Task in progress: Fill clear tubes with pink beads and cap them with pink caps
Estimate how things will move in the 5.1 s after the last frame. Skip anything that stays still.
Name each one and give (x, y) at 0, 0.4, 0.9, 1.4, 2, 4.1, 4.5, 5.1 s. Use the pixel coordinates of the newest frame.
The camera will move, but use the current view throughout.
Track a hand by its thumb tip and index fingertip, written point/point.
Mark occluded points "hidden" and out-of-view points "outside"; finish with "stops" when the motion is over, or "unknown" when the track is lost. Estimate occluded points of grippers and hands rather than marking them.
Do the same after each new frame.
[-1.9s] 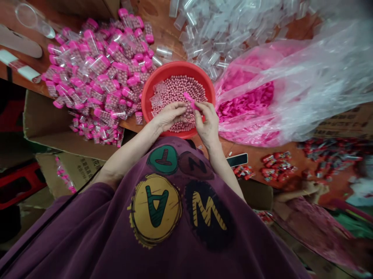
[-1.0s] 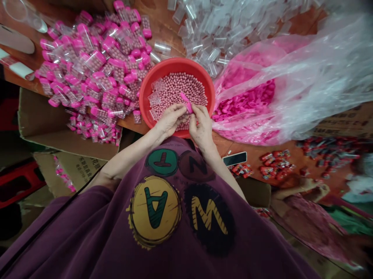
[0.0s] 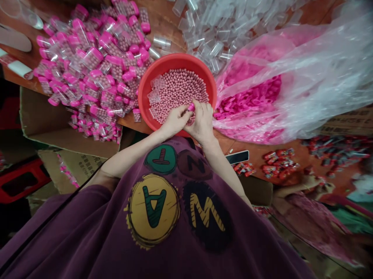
clear plastic tube: (188, 114) (186, 115) (182, 118) (176, 119) (174, 122) hidden (208, 148) (114, 81)
pink plastic cap: (191, 107) (188, 106) (183, 110) (176, 111) (174, 116) hidden (211, 144) (118, 75)
clear plastic tube: hidden hidden hidden hidden hidden (152, 113) (152, 113) (166, 115)
left hand: (193, 113)/(194, 113) (193, 109)/(189, 116) (186, 109)/(184, 117) (179, 109)/(177, 117) (177, 117)/(176, 120) (197, 142)/(199, 143) (211, 145)/(213, 146) (124, 73)/(125, 77)
right hand: (183, 119)/(188, 100) (180, 120)/(187, 102) (175, 122)/(180, 105) (171, 122)/(175, 108) (169, 126)/(174, 113) (192, 148)/(194, 142) (199, 146)/(211, 134) (163, 115)/(161, 112)

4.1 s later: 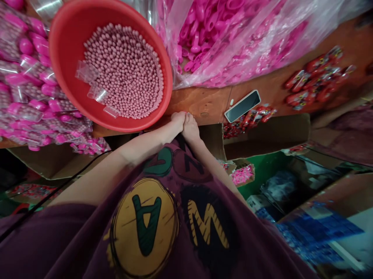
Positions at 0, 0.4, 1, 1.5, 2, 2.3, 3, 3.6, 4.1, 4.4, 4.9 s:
clear plastic tube: hidden (192, 118) (40, 107) hidden hidden hidden hidden hidden hidden hidden hidden
pink plastic cap: hidden (192, 111) (35, 97) hidden hidden hidden hidden hidden hidden hidden hidden
clear plastic tube: (111, 112) (111, 112) (126, 106) (124, 103) (123, 107) (127, 98) (149, 84) (127, 87) (122, 99) (123, 93) (127, 94)
pink plastic cap: hidden hidden hidden hidden hidden hidden (191, 78) (136, 70) (142, 65) (134, 76) (129, 82)
left hand: (186, 113)/(186, 113) (192, 113)/(193, 115) (37, 91)/(46, 94) (120, 106)/(129, 103) (126, 110)/(129, 110) (132, 103)/(133, 95) (152, 91)/(158, 90) (135, 95)/(144, 78) (128, 83)/(134, 95) (128, 86)/(135, 86) (139, 87)/(139, 89)
right hand: (183, 123)/(183, 114) (182, 120)/(190, 98) (125, 106)/(124, 103) (133, 99)/(132, 103) (189, 67)/(184, 66) (187, 66)/(185, 66) (191, 72)/(195, 77) (139, 69)/(143, 53) (136, 75)/(138, 54) (131, 80)/(132, 68) (128, 84)/(129, 80)

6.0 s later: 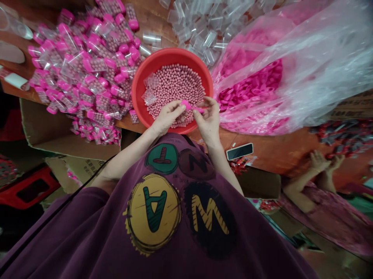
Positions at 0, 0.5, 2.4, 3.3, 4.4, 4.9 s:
pink plastic cap: hidden hidden hidden (222, 98) (178, 99) (184, 92)
right hand: (194, 108)/(197, 96) (177, 120)/(186, 104) (186, 110)/(183, 107) (220, 99)/(216, 95) (178, 100)/(175, 98) (185, 95)/(181, 90)

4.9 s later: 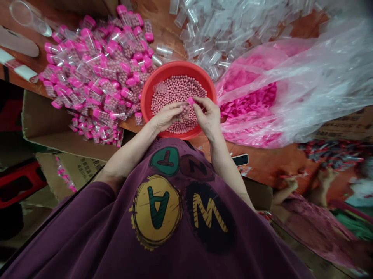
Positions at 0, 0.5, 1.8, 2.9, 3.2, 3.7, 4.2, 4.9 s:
clear plastic tube: (184, 108) (187, 111) (187, 118) (185, 124) (184, 124) (152, 107) hidden hidden
pink plastic cap: (191, 102) (191, 105) (189, 110) (187, 117) (187, 117) (156, 101) hidden hidden
clear plastic tube: hidden (167, 110) (167, 110) (167, 110) (167, 110) (167, 110) (169, 112) (187, 115)
left hand: (186, 106)/(188, 105) (193, 105)/(193, 108) (191, 112)/(191, 112) (189, 117)/(188, 123) (187, 116)/(189, 120) (155, 99)/(157, 102) (172, 110)/(172, 108) (185, 120)/(188, 114)
right hand: (192, 104)/(188, 99) (194, 106)/(190, 103) (180, 123)/(186, 104) (177, 127)/(184, 120) (176, 127)/(184, 114) (165, 124)/(173, 109) (171, 117)/(170, 116) (184, 113)/(183, 116)

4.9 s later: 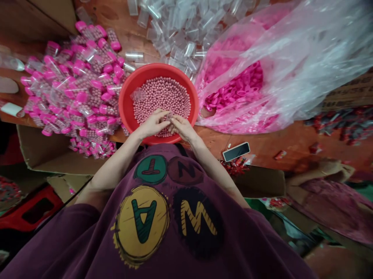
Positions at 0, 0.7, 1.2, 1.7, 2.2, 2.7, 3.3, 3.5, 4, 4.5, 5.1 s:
clear plastic tube: (169, 117) (173, 114) (169, 111) (171, 109) (164, 110) (162, 111) (161, 117) (159, 115) (160, 118) (162, 117) (164, 118)
pink plastic cap: hidden hidden (209, 107) (200, 112) (191, 103) (169, 103) (170, 106) (164, 110) (170, 108) (163, 110) (165, 112)
left hand: (170, 122)/(173, 115) (173, 118)/(176, 113) (170, 114)/(173, 110) (176, 108)/(175, 109) (171, 113)/(169, 106) (168, 110)/(168, 108) (163, 113)/(164, 112) (163, 114)/(164, 113) (162, 114)/(162, 115) (166, 115)/(166, 114) (167, 115)/(167, 114)
right hand: (166, 116)/(167, 119) (206, 109)/(204, 108) (207, 106)/(210, 108) (194, 117)/(199, 118) (186, 114)/(191, 107) (171, 108)/(172, 102) (174, 109)/(170, 109) (168, 111)/(169, 111) (173, 110)/(171, 112) (163, 111)/(166, 113) (167, 114)/(167, 116)

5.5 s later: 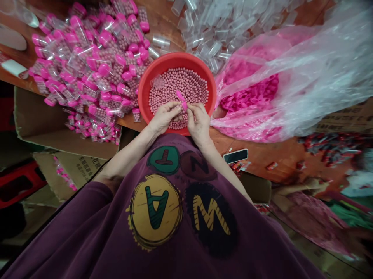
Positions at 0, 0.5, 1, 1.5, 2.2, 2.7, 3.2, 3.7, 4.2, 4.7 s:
clear plastic tube: (180, 109) (188, 116) (188, 112) (187, 117) (177, 121) (99, 69) hidden hidden hidden hidden
pink plastic cap: (184, 105) (194, 116) (193, 105) (189, 110) (178, 114) (101, 61) hidden hidden hidden hidden
clear plastic tube: hidden hidden hidden hidden hidden (164, 81) (175, 106) (166, 94) (187, 97) (192, 97)
left hand: (186, 105)/(184, 106) (196, 113)/(192, 114) (193, 102)/(194, 109) (193, 107)/(191, 115) (180, 114)/(179, 119) (113, 68)/(109, 61) (174, 112)/(175, 109) (167, 97)/(167, 96) (188, 103)/(189, 94) (192, 92)/(196, 94)
right hand: (187, 109)/(181, 107) (197, 98)/(190, 95) (179, 120)/(190, 97) (182, 119)/(186, 105) (170, 122)/(176, 117) (163, 92)/(162, 78) (171, 106)/(171, 112) (218, 103)/(211, 107) (234, 105)/(239, 101) (238, 102)/(239, 101)

